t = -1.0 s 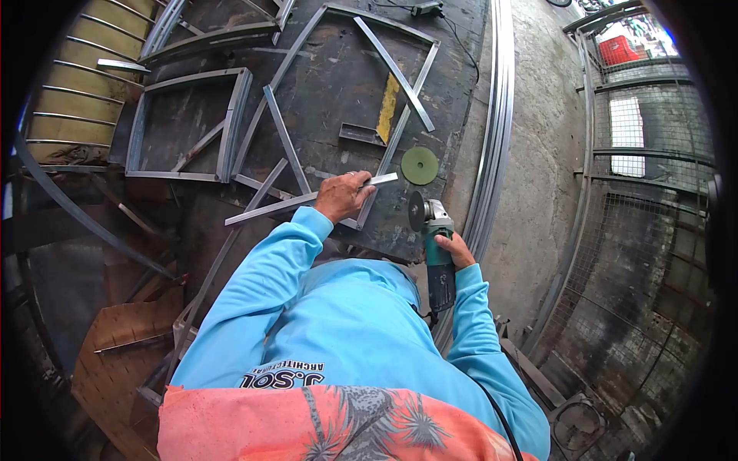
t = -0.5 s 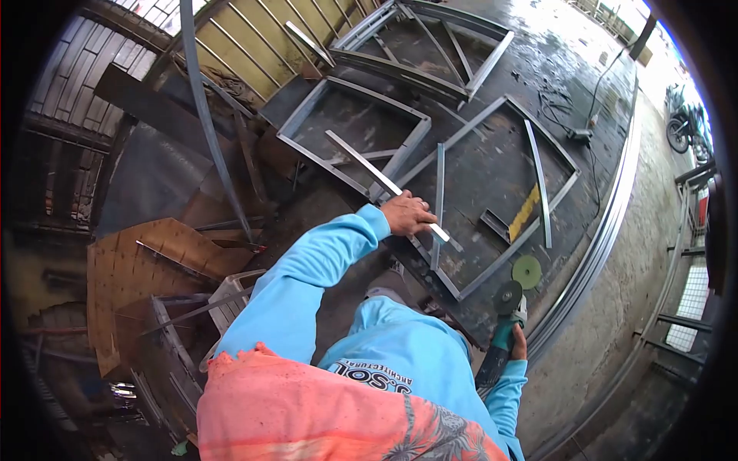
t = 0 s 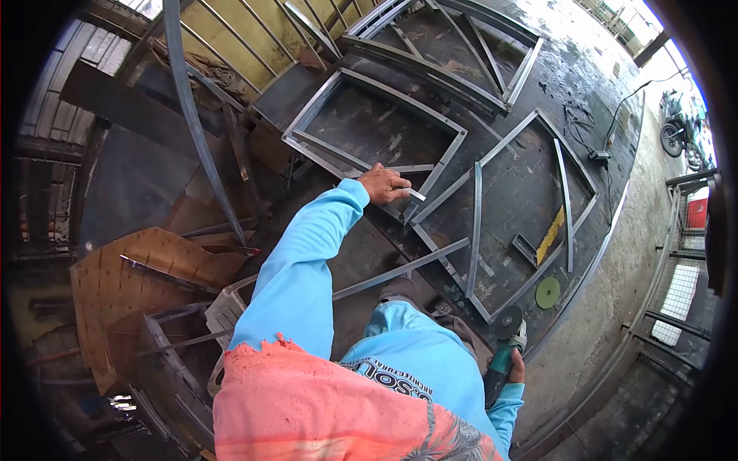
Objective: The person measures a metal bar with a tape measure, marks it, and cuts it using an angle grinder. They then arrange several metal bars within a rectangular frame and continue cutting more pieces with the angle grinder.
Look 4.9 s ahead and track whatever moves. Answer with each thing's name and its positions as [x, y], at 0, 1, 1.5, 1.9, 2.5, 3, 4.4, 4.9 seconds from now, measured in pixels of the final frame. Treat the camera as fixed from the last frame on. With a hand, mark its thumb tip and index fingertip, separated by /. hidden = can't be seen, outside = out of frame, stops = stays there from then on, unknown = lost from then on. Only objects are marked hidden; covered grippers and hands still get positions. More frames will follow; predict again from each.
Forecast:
green angle grinder: [503, 352] [481, 346] [502, 351] [514, 365] [523, 351] [528, 342] [542, 343] [529, 316]
short metal bar: [355, 163] [346, 171] [349, 168] [364, 154] [522, 201] [536, 210] stops
long metal bar: [340, 294] [340, 294] [340, 294] [340, 294] [340, 294] [340, 294] [337, 328] [346, 318]
left hand: [408, 195]/[408, 187] [395, 196]/[384, 190] [403, 197]/[384, 187] [430, 171]/[401, 169] [522, 292]/[519, 269] [426, 259]/[424, 246] [445, 299]/[430, 294] [442, 292]/[427, 292]
right hand: [517, 349]/[500, 349] [493, 343]/[483, 337] [517, 349]/[502, 342] [530, 361]/[517, 352] [538, 349]/[519, 341] [544, 332]/[520, 333] [553, 335]/[540, 323] [531, 296]/[520, 291]

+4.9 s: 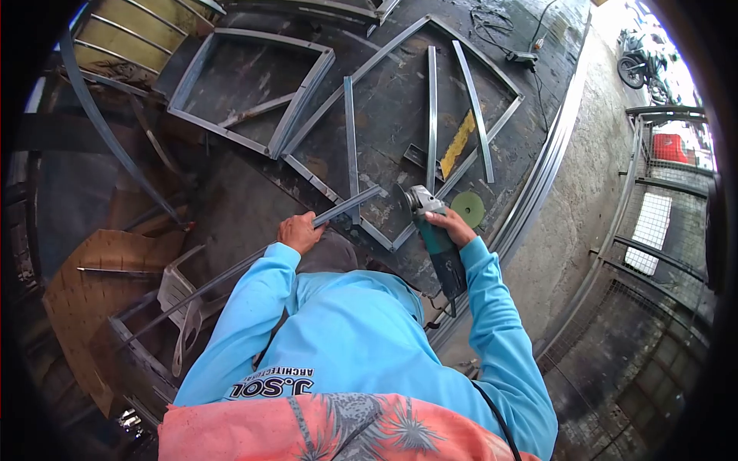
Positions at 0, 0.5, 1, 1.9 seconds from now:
green angle grinder: [436, 239] [426, 225] stops
right hand: [428, 213]/[423, 210] [410, 205]/[415, 200] stops

